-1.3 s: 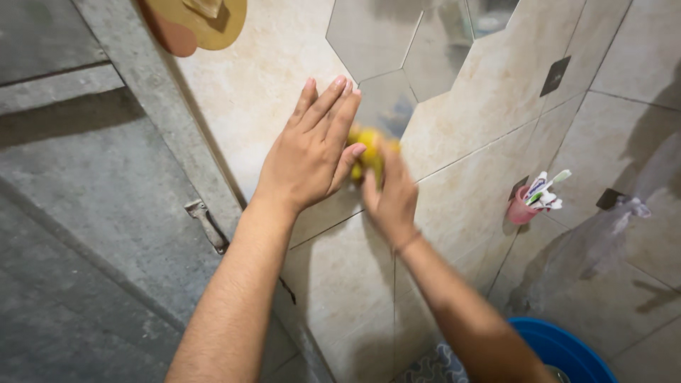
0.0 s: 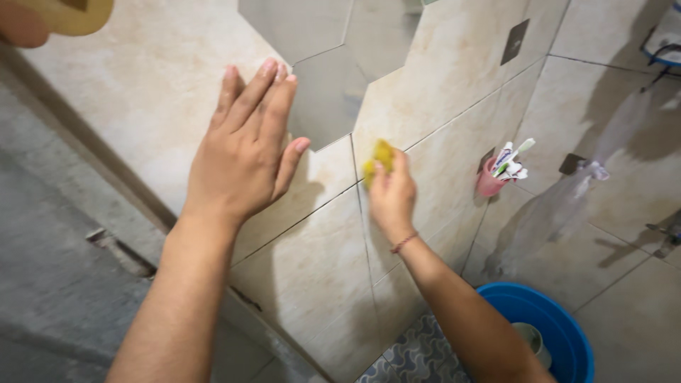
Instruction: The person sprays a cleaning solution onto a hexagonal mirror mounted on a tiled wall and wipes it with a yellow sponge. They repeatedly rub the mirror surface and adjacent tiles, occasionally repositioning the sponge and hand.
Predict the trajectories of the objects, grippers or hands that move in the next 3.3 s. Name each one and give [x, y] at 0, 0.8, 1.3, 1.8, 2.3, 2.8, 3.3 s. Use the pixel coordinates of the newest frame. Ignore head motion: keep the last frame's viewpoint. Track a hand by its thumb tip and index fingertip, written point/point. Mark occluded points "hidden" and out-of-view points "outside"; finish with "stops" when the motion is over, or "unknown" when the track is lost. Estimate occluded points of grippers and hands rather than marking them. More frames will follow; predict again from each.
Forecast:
yellow sponge: [379, 161] [400, 39] [326, 93] [308, 149] [411, 74] [426, 81] [390, 28]
left hand: [305, 138]/[290, 81] [304, 139]/[291, 82] [316, 154]/[289, 78] [312, 147]/[290, 75] [313, 141]/[292, 76] stops
right hand: [381, 168]/[389, 153] [406, 43]/[418, 34] [339, 108]/[338, 82] [301, 173]/[305, 152] [404, 86]/[411, 78] [424, 72]/[428, 74] [379, 33]/[393, 28]

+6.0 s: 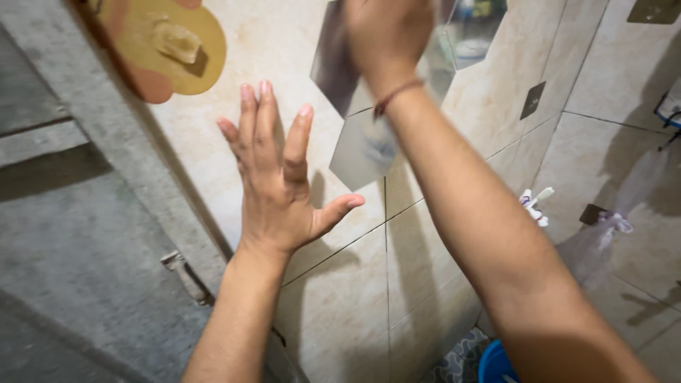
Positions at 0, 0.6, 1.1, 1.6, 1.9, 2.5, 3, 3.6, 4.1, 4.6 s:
yellow sponge: hidden outside outside outside outside outside outside [504, 44] [539, 27] [532, 36]
left hand: [369, 200]/[303, 110] [372, 197]/[317, 116] [438, 73]/outside [452, 50]/outside [460, 30]/outside [459, 27]/outside [456, 30]/outside [463, 18]/outside [452, 30]/outside [464, 21]/outside
right hand: [337, 2]/[355, 5] outside outside outside outside outside outside [487, 55]/[492, 55] [521, 30]/[531, 28] [522, 37]/[531, 36]

